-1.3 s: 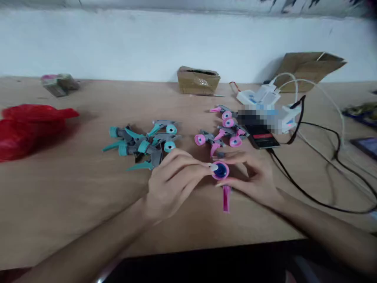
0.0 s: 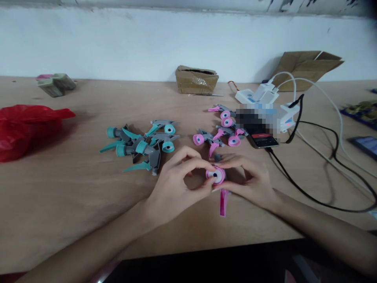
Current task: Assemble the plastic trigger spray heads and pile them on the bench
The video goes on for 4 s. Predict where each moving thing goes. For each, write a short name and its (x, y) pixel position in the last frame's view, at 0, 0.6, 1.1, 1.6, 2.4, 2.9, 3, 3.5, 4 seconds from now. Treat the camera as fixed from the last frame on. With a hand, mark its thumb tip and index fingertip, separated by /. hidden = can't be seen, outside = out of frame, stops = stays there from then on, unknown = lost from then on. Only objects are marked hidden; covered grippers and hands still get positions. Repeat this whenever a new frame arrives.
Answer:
pink and grey trigger spray head: (220, 179) (221, 184) (221, 180) (222, 181) (222, 154) (201, 134) stops
pink and grey trigger spray head: (221, 110) (221, 110) (221, 110) (221, 110) (221, 110) (217, 107) (217, 106) (216, 101) (209, 159)
small white washer: (216, 175) (212, 180) (215, 175) (215, 175) (218, 150) hidden hidden hidden hidden
left hand: (211, 177)/(216, 172) (214, 182)/(211, 180) (215, 180)/(210, 177) (214, 180)/(212, 177) (198, 169)/(209, 161) (197, 165)/(201, 166) (198, 167)/(202, 170) (202, 174)/(205, 175) (209, 177)/(200, 149)
right hand: (217, 189)/(217, 169) (217, 194)/(215, 176) (216, 192)/(218, 171) (216, 191)/(216, 170) (217, 161)/(217, 144) (214, 105)/(215, 106) (216, 106)/(218, 103) (210, 95)/(209, 89) (201, 145)/(198, 142)

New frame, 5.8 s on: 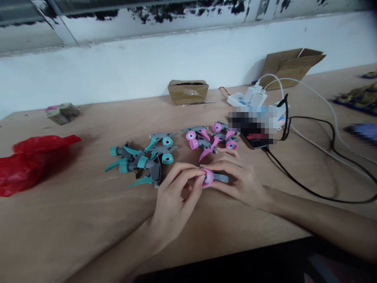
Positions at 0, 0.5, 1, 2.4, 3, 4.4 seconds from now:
left hand: (200, 179)/(207, 177) (203, 182)/(207, 180) (196, 178)/(203, 182) (200, 183)/(209, 185) (199, 182)/(205, 179) (202, 179)/(209, 178)

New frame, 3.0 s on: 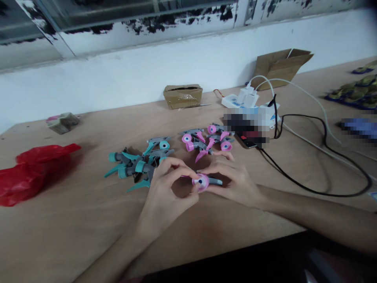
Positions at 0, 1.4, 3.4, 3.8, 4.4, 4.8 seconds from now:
pink and grey trigger spray head: (204, 182) (206, 178) (197, 151) hidden hidden hidden
teal and grey trigger spray head: (159, 156) (159, 156) (159, 156) (172, 165) (179, 174) (183, 161)
teal and grey trigger spray head: (147, 173) (147, 173) (147, 173) (157, 176) (162, 182) (166, 169)
bunch of teal spray heads: (137, 160) (137, 160) (133, 161) (157, 151) (156, 148) (163, 140)
bunch of pink spray heads: (208, 140) (208, 140) (201, 141) (191, 146) (190, 148) (193, 138)
left hand: (194, 184)/(199, 180) (197, 181)/(203, 179) (115, 167)/(109, 154) (150, 145)/(146, 139) (159, 176)/(150, 153) (175, 165)/(162, 140)
right hand: (202, 188)/(200, 176) (205, 182)/(202, 174) (204, 152)/(203, 128) (192, 160)/(189, 133) (203, 180)/(198, 142) (197, 166)/(198, 137)

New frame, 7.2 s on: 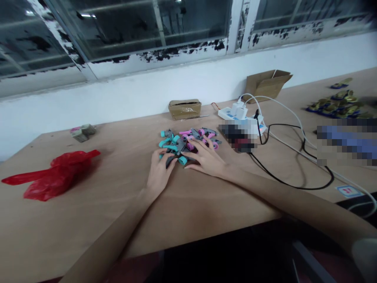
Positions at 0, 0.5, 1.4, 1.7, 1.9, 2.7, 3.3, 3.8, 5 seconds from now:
teal and grey trigger spray head: (186, 159) (189, 163) (196, 177) (196, 176) (196, 176) (197, 176) (199, 179) (200, 182) (202, 180)
left hand: (175, 159)/(175, 156) (177, 165)/(178, 158) (195, 185)/(196, 174) (197, 185)/(197, 175) (195, 187)/(197, 176) (197, 184)/(198, 174) (196, 188)/(199, 178) (198, 191)/(202, 181) (191, 187)/(192, 180)
right hand: (187, 167)/(183, 153) (190, 171)/(187, 161) (196, 188)/(196, 178) (196, 187)/(195, 178) (195, 186)/(196, 179) (197, 184)/(197, 178) (197, 189)/(200, 180) (201, 192)/(203, 183) (198, 185)/(202, 181)

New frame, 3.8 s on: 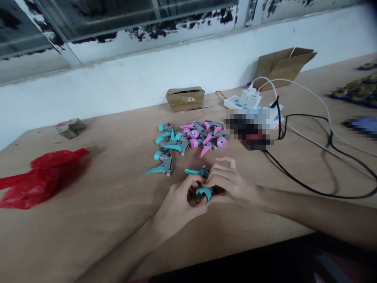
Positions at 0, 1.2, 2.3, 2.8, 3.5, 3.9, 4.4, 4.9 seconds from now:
teal and grey trigger spray head: (205, 187) (208, 184) (209, 179) (203, 181) (203, 182) (204, 179) (206, 182) (207, 183)
left hand: (204, 199)/(207, 186) (195, 193)/(195, 185) (194, 185)/(195, 191) (199, 189)/(194, 198) (197, 191)/(199, 190) (198, 191)/(202, 185) (199, 190)/(199, 188) (200, 190)/(197, 190)
right hand: (207, 202)/(209, 189) (204, 192)/(208, 186) (203, 191)/(203, 178) (204, 191)/(201, 179) (204, 192)/(200, 182) (204, 192)/(200, 178) (205, 194)/(202, 183) (203, 196)/(203, 185)

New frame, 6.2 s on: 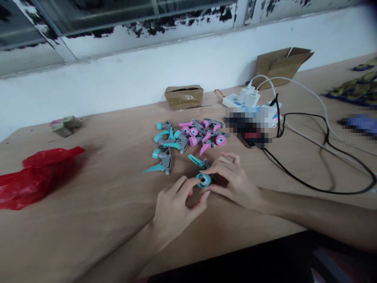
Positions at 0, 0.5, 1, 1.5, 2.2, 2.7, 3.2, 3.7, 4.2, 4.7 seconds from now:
teal and grey trigger spray head: (204, 177) (200, 171) (179, 160) (155, 152) (148, 158) stops
teal and grey trigger spray head: (164, 160) (163, 161) (163, 164) (167, 182) (195, 191) (215, 184) (214, 192) (215, 190) (214, 186) (214, 182)
small white washer: (203, 180) (196, 176) (176, 164) (148, 157) hidden hidden hidden hidden hidden hidden
left hand: (203, 192)/(201, 186) (159, 157)/(152, 146) (160, 162)/(156, 156) (162, 179)/(164, 171) (190, 195)/(184, 182) (205, 182)/(204, 175) (199, 194)/(201, 186) (200, 194)/(202, 184) (199, 189)/(202, 181) (196, 183)/(198, 186)
right hand: (205, 186)/(204, 176) (200, 185)/(196, 172) (174, 177)/(174, 163) (144, 170)/(148, 156) (194, 206)/(184, 177) (207, 191)/(204, 175) (207, 203)/(205, 189) (208, 200)/(206, 187) (206, 193)/(206, 182) (205, 185)/(206, 175)

